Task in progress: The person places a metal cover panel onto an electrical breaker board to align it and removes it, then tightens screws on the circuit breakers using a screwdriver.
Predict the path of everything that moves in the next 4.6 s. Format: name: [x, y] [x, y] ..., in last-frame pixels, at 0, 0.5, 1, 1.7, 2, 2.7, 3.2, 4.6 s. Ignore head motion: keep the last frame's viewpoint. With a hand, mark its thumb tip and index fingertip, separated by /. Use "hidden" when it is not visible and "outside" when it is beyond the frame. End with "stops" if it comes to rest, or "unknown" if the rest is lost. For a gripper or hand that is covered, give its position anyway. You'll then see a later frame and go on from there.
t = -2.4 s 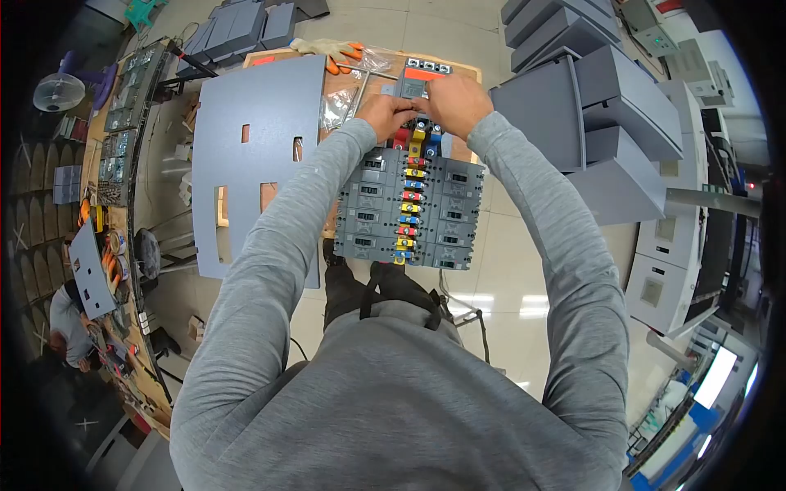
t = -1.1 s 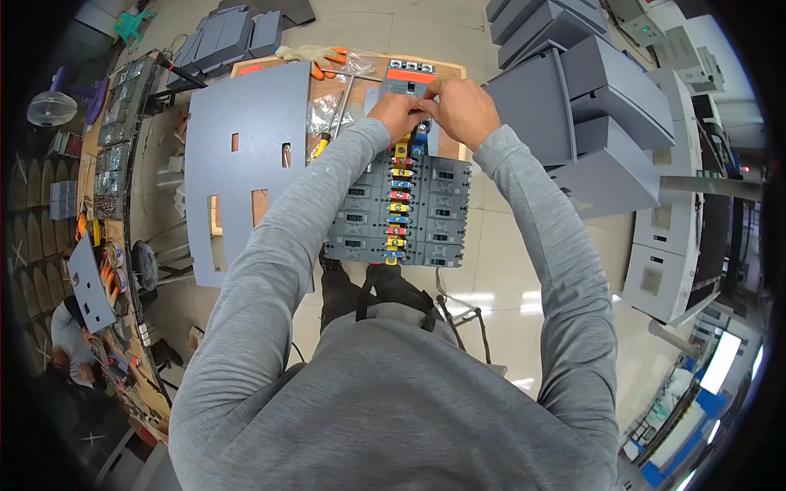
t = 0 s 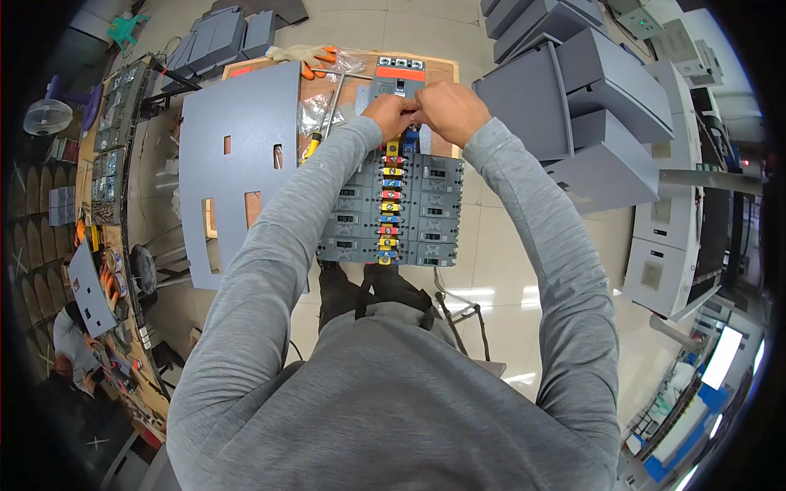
gray metal cover panel with cutouts: [238, 172] [238, 172] [238, 172] [238, 172] [238, 172] [232, 189] [228, 186] [400, 155]
left hand: [418, 115]/[418, 113] [414, 118]/[419, 115] [417, 118]/[420, 113] [305, 123]/[295, 122] [314, 147]/[307, 144] [212, 199]/[197, 204] [177, 228]/[181, 246] [295, 187]/[292, 216]
right hand: [417, 121]/[430, 110] [404, 104]/[429, 105] unknown

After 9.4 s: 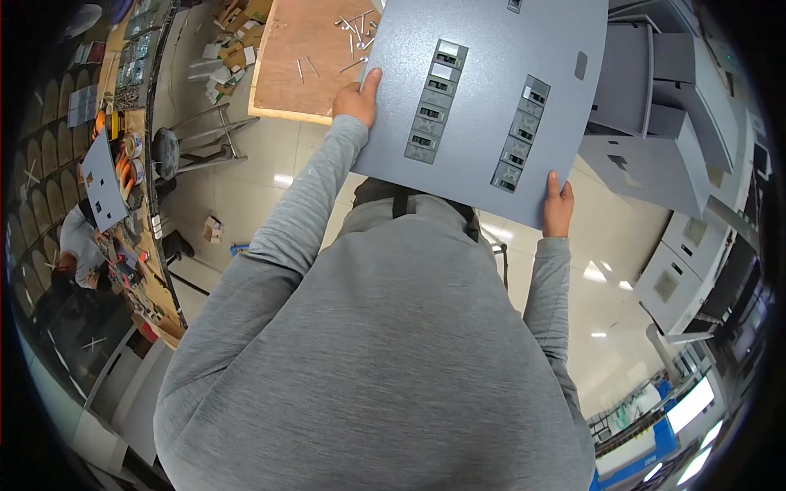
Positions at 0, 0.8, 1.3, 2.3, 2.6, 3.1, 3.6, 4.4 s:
left hand: [378, 71]/[367, 99] [371, 76]/[366, 98] [371, 76]/[368, 100] [370, 76]/[366, 95] [372, 74]/[365, 93] [371, 71]/[358, 93] [373, 69]/[356, 88] [373, 68]/[356, 87]

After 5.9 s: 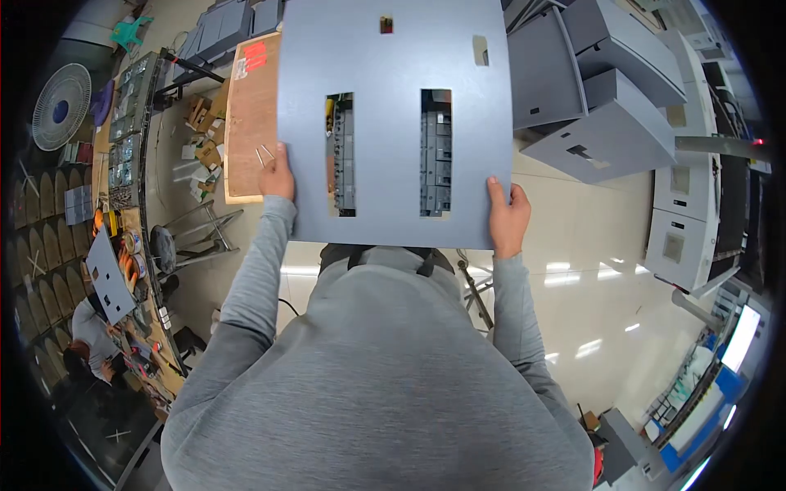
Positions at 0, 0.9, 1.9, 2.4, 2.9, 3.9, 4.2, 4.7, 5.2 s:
gray metal cover panel with cutouts: [389, 98] [230, 134] [262, 141] [255, 135] [247, 135] stops
yellow and black screwdriver: hidden [322, 96] [324, 78] [326, 64] [551, 139] [435, 79] [424, 80] [407, 70] [417, 74]
left hand: [278, 144]/[287, 168] [175, 182]/[181, 200] [209, 184]/[213, 195] [212, 160]/[193, 165] [363, 145]/[351, 130] [476, 176]/[454, 132] stops
right hand: [491, 180]/[495, 187] [279, 212]/[302, 197] [320, 101]/[333, 92] [350, 72]/[353, 66] [581, 150]/[574, 150] [444, 79]/[442, 62] [428, 82]/[430, 69] [414, 72]/[417, 55] [408, 71]/[439, 62]

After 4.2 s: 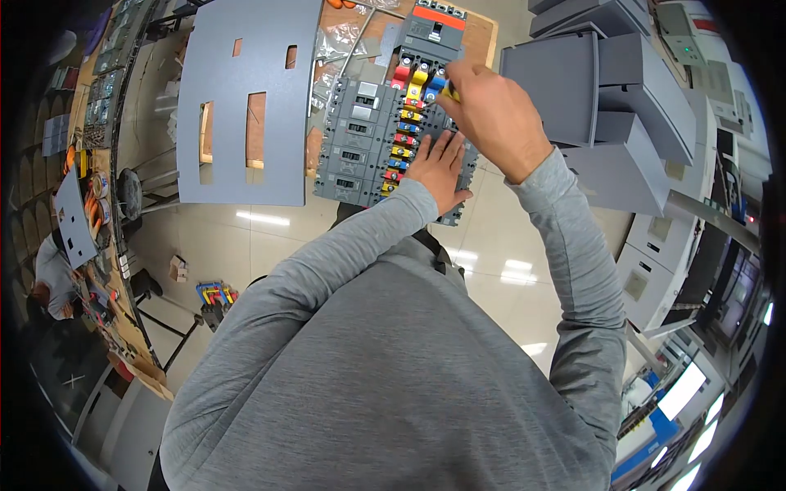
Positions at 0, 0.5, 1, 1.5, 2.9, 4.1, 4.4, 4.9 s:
yellow and black screwdriver: [451, 93] [435, 78] [445, 83] [439, 91] [448, 106] [442, 100] [442, 104] [441, 110]
right hand: [454, 97]/[460, 82] [443, 82]/[452, 63] [436, 77]/[473, 76] [441, 94]/[462, 71] [444, 105]/[468, 92] [445, 102]/[466, 84] [443, 107]/[467, 89] [444, 102]/[471, 95]

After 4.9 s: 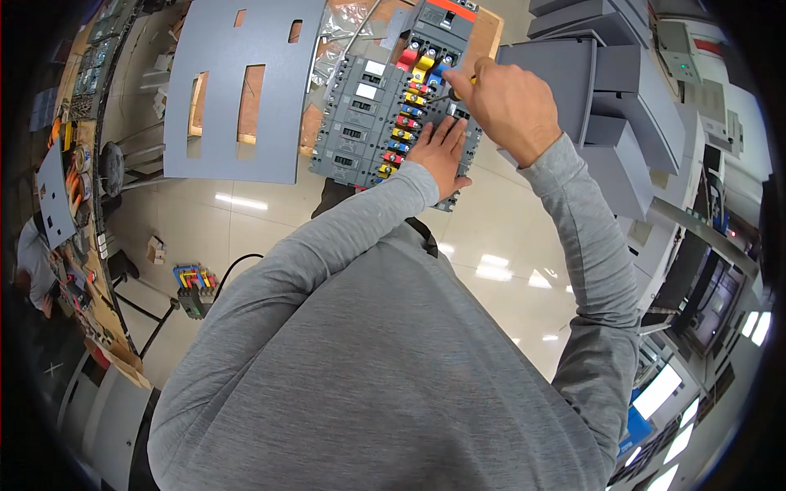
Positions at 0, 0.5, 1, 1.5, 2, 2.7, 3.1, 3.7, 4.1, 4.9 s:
yellow and black screwdriver: [457, 92] [456, 90] [465, 84] [456, 107] [456, 107] [449, 107] [445, 112] [448, 106] [447, 107] [541, 80]
right hand: [460, 85]/[487, 82] [459, 95]/[476, 78] [476, 86]/[489, 69] [465, 110]/[474, 91] [441, 105]/[475, 92] [445, 104]/[463, 86] [438, 104]/[474, 97] [455, 104]/[465, 85] [460, 99]/[468, 88] [548, 90]/[568, 76]

